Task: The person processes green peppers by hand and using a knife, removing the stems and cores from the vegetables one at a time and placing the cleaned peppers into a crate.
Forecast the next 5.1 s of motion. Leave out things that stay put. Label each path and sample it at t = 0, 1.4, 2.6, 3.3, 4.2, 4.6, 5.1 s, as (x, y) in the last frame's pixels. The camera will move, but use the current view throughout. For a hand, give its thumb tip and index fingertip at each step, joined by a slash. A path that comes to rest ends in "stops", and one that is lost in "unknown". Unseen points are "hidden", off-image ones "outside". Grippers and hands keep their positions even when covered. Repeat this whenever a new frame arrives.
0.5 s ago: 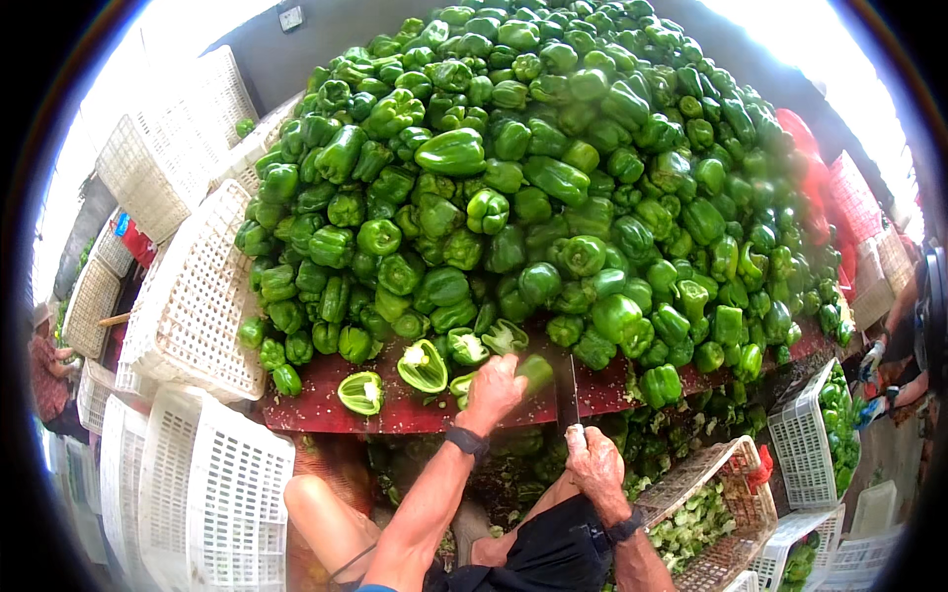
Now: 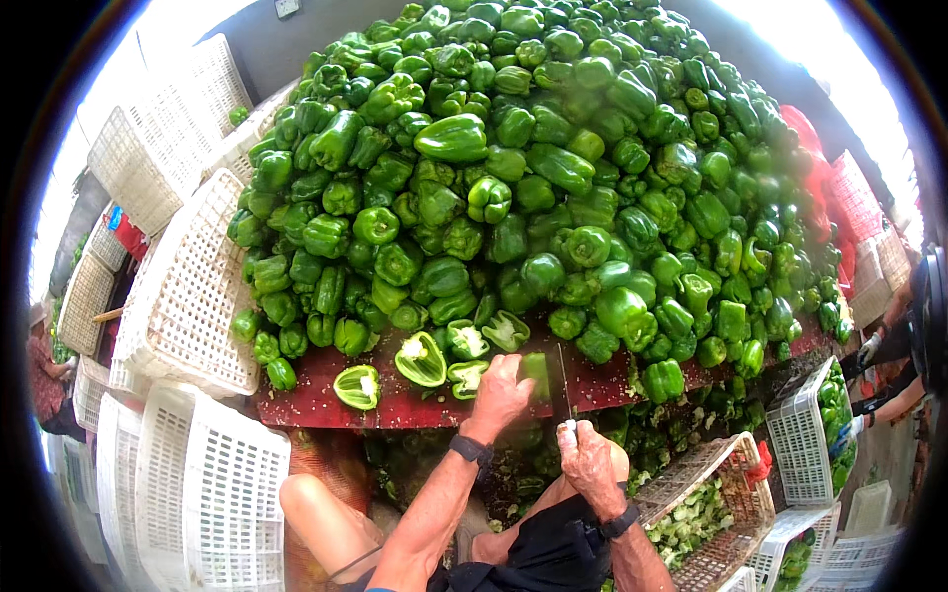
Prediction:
cleaver with wooden handle: (566, 394) (539, 394) (509, 393) (518, 397) stops
green pepper half: (530, 377) (519, 365) (428, 465) hidden (450, 493) (477, 480) (463, 481)
left hand: (530, 380)/(520, 360) (533, 372)/(512, 346) (399, 446)/(417, 432) (462, 476)/(473, 463) (422, 469)/(459, 456) (482, 486)/(481, 461) (469, 486)/(467, 464)
right hand: (564, 433)/(572, 440) (543, 415)/(548, 417) (484, 439)/(489, 426) (459, 485)/(467, 472) (615, 509)/(619, 503) (482, 500)/(485, 491) (466, 490)/(471, 493)

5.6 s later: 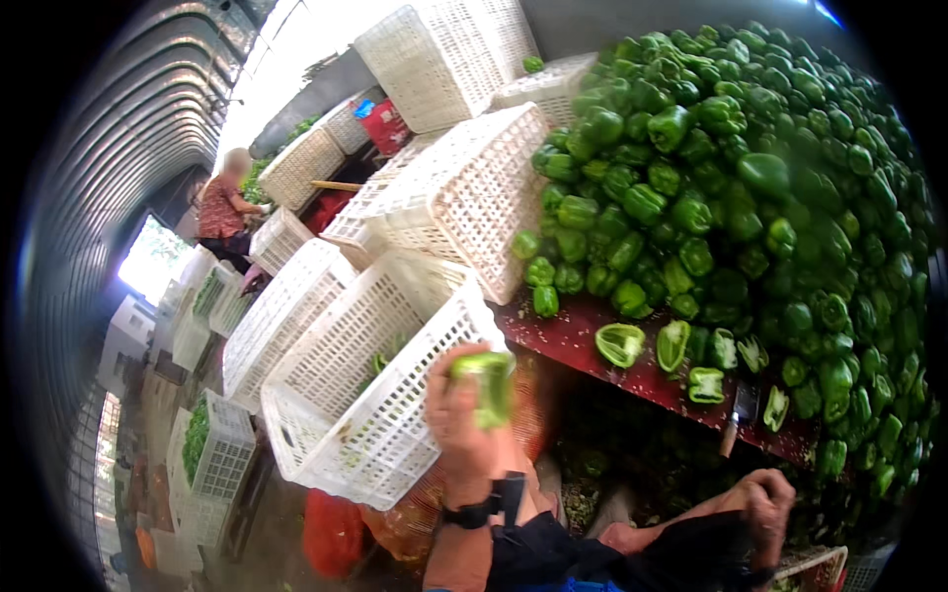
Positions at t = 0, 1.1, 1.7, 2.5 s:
green pepper half: (775, 408) (765, 401) (639, 475) (622, 493)
left hand: (467, 377)/(474, 348) (614, 472)/(619, 449) (638, 447)/(645, 444) (639, 457)/(645, 463)
right hand: (754, 483)/(753, 488) (772, 408)/(776, 400) (636, 480)/(649, 461) (633, 476)/(635, 466)

